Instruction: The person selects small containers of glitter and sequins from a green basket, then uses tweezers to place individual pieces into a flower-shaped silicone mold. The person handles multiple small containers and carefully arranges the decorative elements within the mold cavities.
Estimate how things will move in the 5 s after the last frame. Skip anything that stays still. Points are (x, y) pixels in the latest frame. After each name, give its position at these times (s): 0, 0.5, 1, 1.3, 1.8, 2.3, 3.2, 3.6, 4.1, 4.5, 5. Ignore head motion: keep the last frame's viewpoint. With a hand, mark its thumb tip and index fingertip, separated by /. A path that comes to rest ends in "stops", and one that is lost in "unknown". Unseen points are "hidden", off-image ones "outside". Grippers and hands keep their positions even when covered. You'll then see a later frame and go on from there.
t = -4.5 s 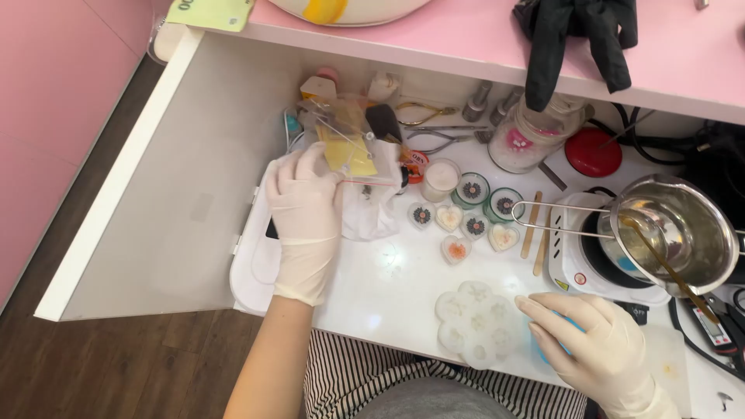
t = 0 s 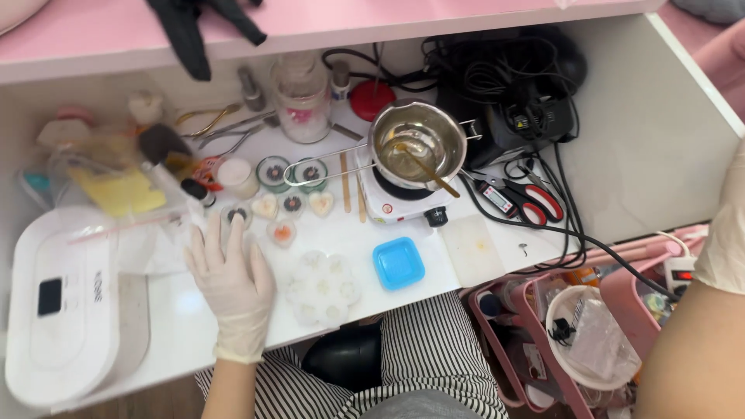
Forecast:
left hand: (255, 246)/(239, 217) (214, 240)/(192, 212) outside outside unknown

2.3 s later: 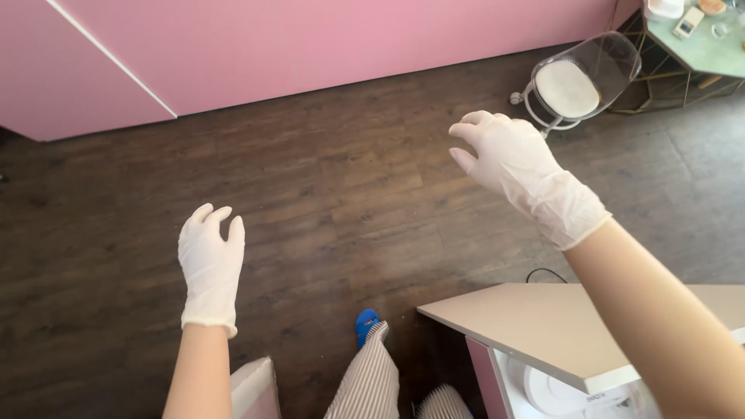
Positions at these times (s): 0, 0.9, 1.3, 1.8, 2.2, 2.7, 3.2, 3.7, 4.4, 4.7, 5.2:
left hand: (239, 221)/(227, 211) (239, 91)/(233, 93) (214, 19)/(207, 25) outside outside outside outside outside outside outside outside
right hand: (454, 155)/(457, 136) (409, 27)/(412, 28) outside outside outside outside outside outside outside outside outside

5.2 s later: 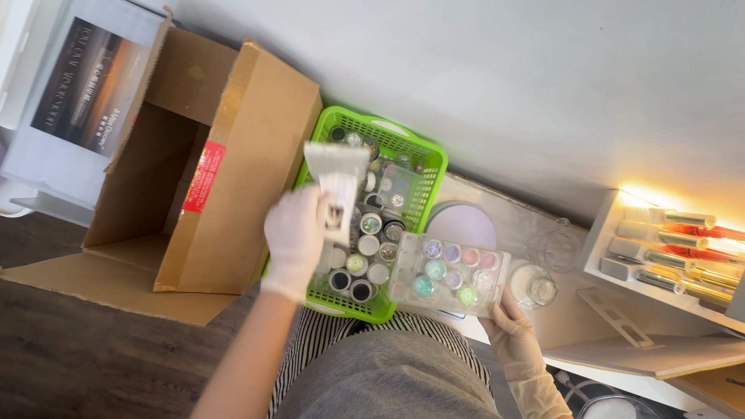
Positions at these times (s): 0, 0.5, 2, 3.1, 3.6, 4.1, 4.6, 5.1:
labeled bag of white powder: (335, 189) (340, 161) stops
clear case of pastel glitter pots: (449, 275) (464, 269) (477, 259) (491, 247) (493, 226) (496, 229) (497, 229) (485, 226)
clear tray of round sequin jars: (380, 236) (380, 236) (380, 236) (380, 236) (379, 240) (392, 200) (396, 176) (395, 189)
flat clear plastic lid: (397, 187) (404, 187) (404, 208) hidden hidden (352, 292) stops
left hand: (329, 199)/(320, 202) (385, 183)/(379, 168) (395, 202)/(385, 180) (362, 224)/(373, 201) (374, 217)/(371, 215) (377, 176)/(369, 179) (368, 170)/(367, 172) (366, 212)/(358, 214)
right hand: (495, 309)/(493, 283) (506, 306)/(506, 281) (519, 298)/(517, 270) (526, 296)/(528, 267) (525, 274)/(530, 244) (530, 278)/(534, 249) (531, 278)/(536, 249) (520, 274)/(524, 244)

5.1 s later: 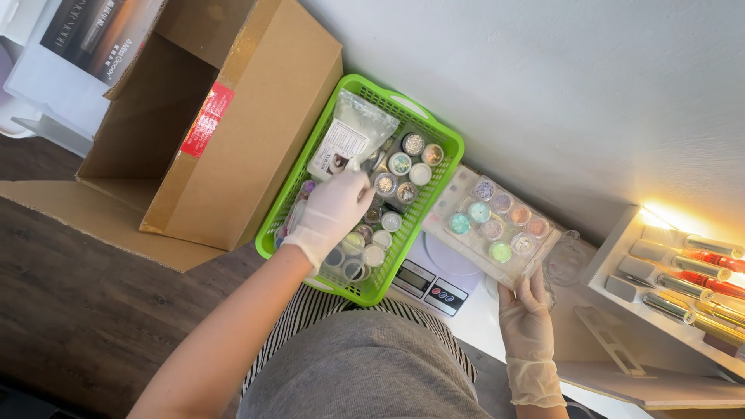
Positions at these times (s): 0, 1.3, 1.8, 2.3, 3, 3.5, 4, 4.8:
clear case of pastel glitter pots: (492, 225) (488, 224) (488, 221) (483, 221) (478, 220) (477, 220) (477, 224) (473, 229)
left hand: (372, 189)/(363, 190) (329, 221)/(346, 191) (344, 216)/(342, 215) (346, 214)/(348, 213) (342, 217)/(342, 219) (349, 221)/(350, 217) (359, 239)/(357, 225) (361, 236)/(353, 217)
right hand: (520, 279)/(530, 250) (519, 278)/(528, 250) (518, 277)/(526, 250) (515, 274)/(520, 246) (512, 272)/(518, 243) (511, 271)/(516, 242) (511, 275)/(516, 246) (510, 282)/(514, 254)

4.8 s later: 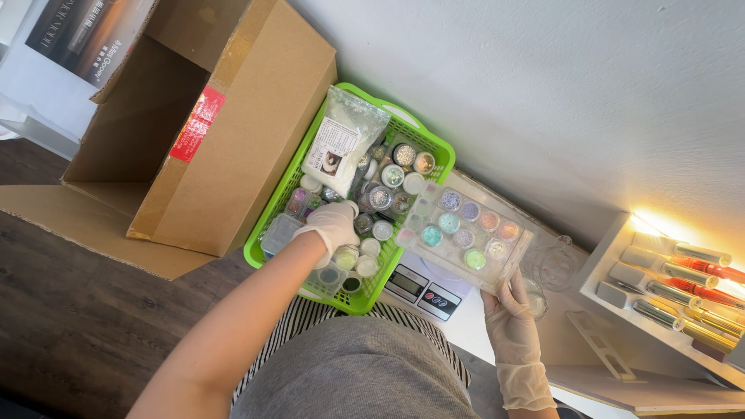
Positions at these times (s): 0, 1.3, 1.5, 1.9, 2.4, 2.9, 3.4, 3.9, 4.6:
clear case of pastel glitter pots: (466, 234) (398, 181) (394, 176) (392, 170) (378, 176) stops
small round jar of pink sequins: (350, 209) (306, 221) (301, 227) (273, 260) (268, 261) (281, 265) (317, 270) (317, 244) hidden
flat clear plastic lid: (329, 277) (329, 277) (329, 277) (329, 277) (315, 267) (334, 267) (389, 256) (386, 251) (378, 259)
left hand: (353, 241)/(346, 221) (291, 220)/(307, 215) (287, 227)/(300, 221) (266, 258)/(267, 251) (256, 259)/(263, 255) (274, 262)/(274, 257) (316, 264)/(309, 267) (314, 240)/(309, 238) (304, 248)/(304, 221)
right hand: (503, 286)/(506, 259) (437, 223)/(438, 199) (435, 213)/(437, 189) (431, 204)/(445, 183) (314, 305)/(296, 257) (335, 292)/(330, 240) (390, 287)/(398, 232) (390, 285)/(401, 226) (388, 280)/(392, 228)

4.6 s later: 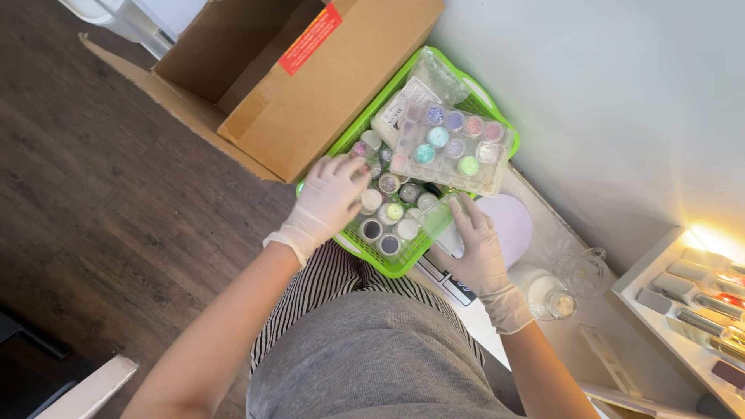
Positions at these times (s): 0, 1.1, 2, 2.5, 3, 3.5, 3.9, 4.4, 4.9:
flat clear plastic lid: (440, 221) (428, 220) (397, 217) (401, 208) stops
small frosted plastic box: hidden hidden (356, 183) (356, 224) (362, 222) stops
narrow compartment case of colorful decorations: (363, 155) (363, 155) (363, 155) (339, 185) (350, 181) (409, 145) (440, 175) (451, 176) (448, 175)
left hand: (359, 201)/(366, 174) (372, 182)/(372, 161) (354, 211)/(340, 185) (350, 249)/(329, 238) (342, 252)/(338, 238) (328, 197)/(328, 191) (334, 200)/(331, 199) (323, 209)/(312, 208) (319, 210)/(309, 206)
right hand: (433, 250)/(451, 199) (420, 248)/(439, 196) (393, 204)/(385, 176) (365, 185)/(343, 165) (363, 166)/(351, 157) (417, 155)/(418, 137) (444, 181)/(449, 167) (455, 182)/(462, 170) (453, 181)/(458, 167)

